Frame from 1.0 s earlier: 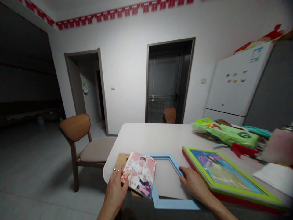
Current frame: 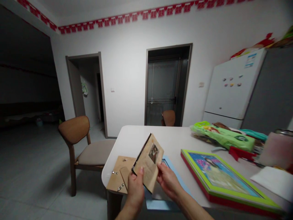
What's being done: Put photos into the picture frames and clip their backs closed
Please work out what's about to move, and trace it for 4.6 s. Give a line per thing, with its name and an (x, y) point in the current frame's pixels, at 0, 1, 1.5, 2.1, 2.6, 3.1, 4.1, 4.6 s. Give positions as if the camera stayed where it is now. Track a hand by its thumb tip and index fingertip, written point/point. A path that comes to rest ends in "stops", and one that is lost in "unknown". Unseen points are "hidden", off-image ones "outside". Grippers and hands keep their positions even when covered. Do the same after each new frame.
light blue picture frame: (168, 182) (168, 182) (161, 180) (162, 181) (162, 183) (162, 183) (158, 178) (159, 179)
pink portrait photo with cream back: (148, 163) (160, 178) (160, 178) (161, 179) (161, 181) (164, 178) hidden hidden
brown backing board of the blue frame: (122, 175) (122, 175) (122, 175) (122, 175) (122, 175) (132, 168) (159, 178) (159, 177)
left hand: (141, 165)/(142, 161) (168, 219)/(157, 185) outside/(163, 198) outside/(162, 201) (147, 217)/(147, 190) (129, 187)/(128, 174) (167, 216)/(162, 195) (165, 216)/(160, 190)

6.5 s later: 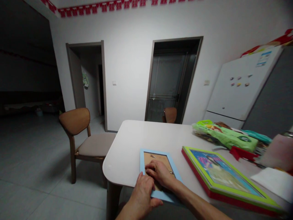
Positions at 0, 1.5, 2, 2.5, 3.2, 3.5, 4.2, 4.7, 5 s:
light blue picture frame: (158, 174) (223, 159) (224, 169) (164, 139) (172, 142) (172, 142) (159, 136) (174, 151) (189, 181)
pink portrait photo with cream back: hidden (221, 158) (222, 167) (164, 138) (174, 141) (174, 141) (158, 135) (176, 151) hidden
brown backing board of the blue frame: (158, 170) hidden hidden hidden hidden hidden hidden hidden (207, 186)
lime green picture frame: (223, 173) (223, 173) (226, 188) (165, 152) (158, 139) stops
red picture frame: (223, 198) (223, 198) (227, 198) (165, 156) (161, 151) stops
left hand: (162, 208)/(156, 190) (212, 167)/(195, 152) (217, 191)/(207, 168) (156, 152)/(155, 142) (183, 126)/(163, 106) (182, 121)/(170, 114) (150, 143)/(155, 151) (170, 156)/(166, 152) (188, 212)/(200, 196)
right hand: (151, 166)/(149, 169) (243, 168)/(234, 157) (250, 175)/(242, 180) (177, 144)/(176, 143) (187, 127)/(194, 104) (189, 124)/(181, 117) (158, 146)/(158, 142) (174, 159)/(173, 145) (209, 178)/(192, 167)

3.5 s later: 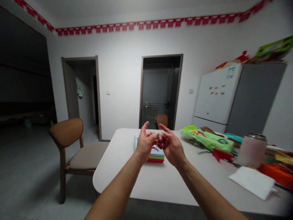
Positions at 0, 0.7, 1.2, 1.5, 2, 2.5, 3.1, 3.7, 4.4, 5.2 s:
light blue picture frame: (152, 149) (147, 143) (157, 157) (168, 183) (159, 187) (157, 188) (155, 184) (154, 185) (154, 186) (156, 186)
pink portrait photo with cream back: (154, 149) (146, 143) (158, 157) hidden hidden hidden hidden hidden hidden hidden
brown backing board of the blue frame: hidden hidden hidden (178, 184) (161, 186) (157, 186) (154, 183) stops
left hand: (157, 130)/(151, 124) (139, 151)/(144, 158) (154, 162)/(151, 158) (168, 213)/(177, 195) outside/(174, 206) (146, 198)/(143, 177) (145, 197)/(142, 175) (144, 195)/(139, 175) (143, 194)/(139, 174) (146, 188)/(140, 173)
right hand: (164, 132)/(159, 126) (147, 153)/(147, 150) (157, 164)/(157, 151) (184, 178)/(172, 171) (176, 188)/(172, 181) (169, 181)/(165, 181) (143, 180)/(144, 184) (160, 201)/(153, 200) (148, 166)/(148, 163) (165, 191)/(158, 180)

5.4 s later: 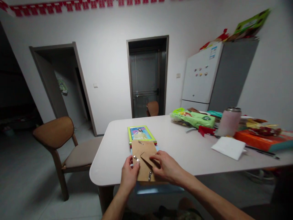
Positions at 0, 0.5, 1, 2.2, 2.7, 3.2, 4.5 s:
light blue picture frame: (153, 176) (154, 167) (157, 167) (158, 170) (160, 169) stops
pink portrait photo with cream back: hidden (153, 167) (156, 164) (137, 173) (136, 170) (147, 162) (154, 166)
brown backing board of the blue frame: (145, 161) (121, 167) (111, 173) (111, 173) (111, 173) (111, 173) (117, 168)
left hand: (139, 162)/(136, 156) (111, 166)/(111, 163) (140, 174)/(135, 159) (137, 193)/(133, 175) (131, 191)/(137, 173) (140, 168)/(139, 160) (110, 189)/(110, 172)
right hand: (154, 166)/(149, 160) (166, 163)/(165, 155) (168, 158)/(168, 147) (167, 161)/(166, 156) (148, 165)/(144, 160) unknown

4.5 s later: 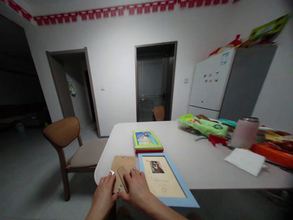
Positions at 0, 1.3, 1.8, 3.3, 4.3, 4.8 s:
light blue picture frame: (162, 176) (159, 176) (158, 176) (157, 178) (170, 159) (196, 164)
pink portrait photo with cream back: (161, 175) hidden hidden hidden hidden (195, 163)
brown backing board of the blue frame: (123, 173) (158, 175) (158, 175) (156, 178) (170, 157) hidden
left hand: (114, 194)/(115, 176) (163, 210)/(159, 192) (163, 210)/(158, 187) (161, 218)/(156, 189) (178, 186)/(175, 175) (185, 178)/(182, 165)
right hand: (123, 192)/(124, 178) (169, 172)/(165, 169) (168, 172)/(165, 172) (151, 158)/(150, 160) (176, 172)/(166, 170) (210, 160)/(205, 157)

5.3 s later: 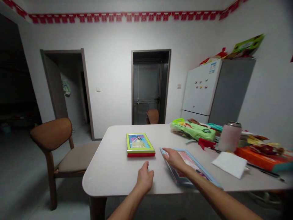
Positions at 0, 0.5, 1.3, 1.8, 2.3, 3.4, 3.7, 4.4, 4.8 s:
lime green picture frame: (140, 143) (137, 152) (152, 184) (149, 185) (149, 183) (146, 183) (145, 183) (146, 181) (149, 185)
brown backing board of the green frame: hidden hidden (151, 181) (148, 182) (147, 181) (144, 180) (144, 180) (143, 179) (144, 173)
left hand: (152, 172)/(149, 162) (135, 158)/(135, 157) (169, 213)/(170, 197) (156, 215)/(153, 190) (142, 197)/(135, 177) unknown
right hand: (163, 151)/(164, 148) (140, 167)/(138, 163) (163, 180)/(156, 174) (164, 182)/(160, 175) (157, 173)/(154, 173) (135, 176)/(136, 177) (140, 164)/(140, 166) (149, 183)/(148, 179) (150, 179)/(147, 172)

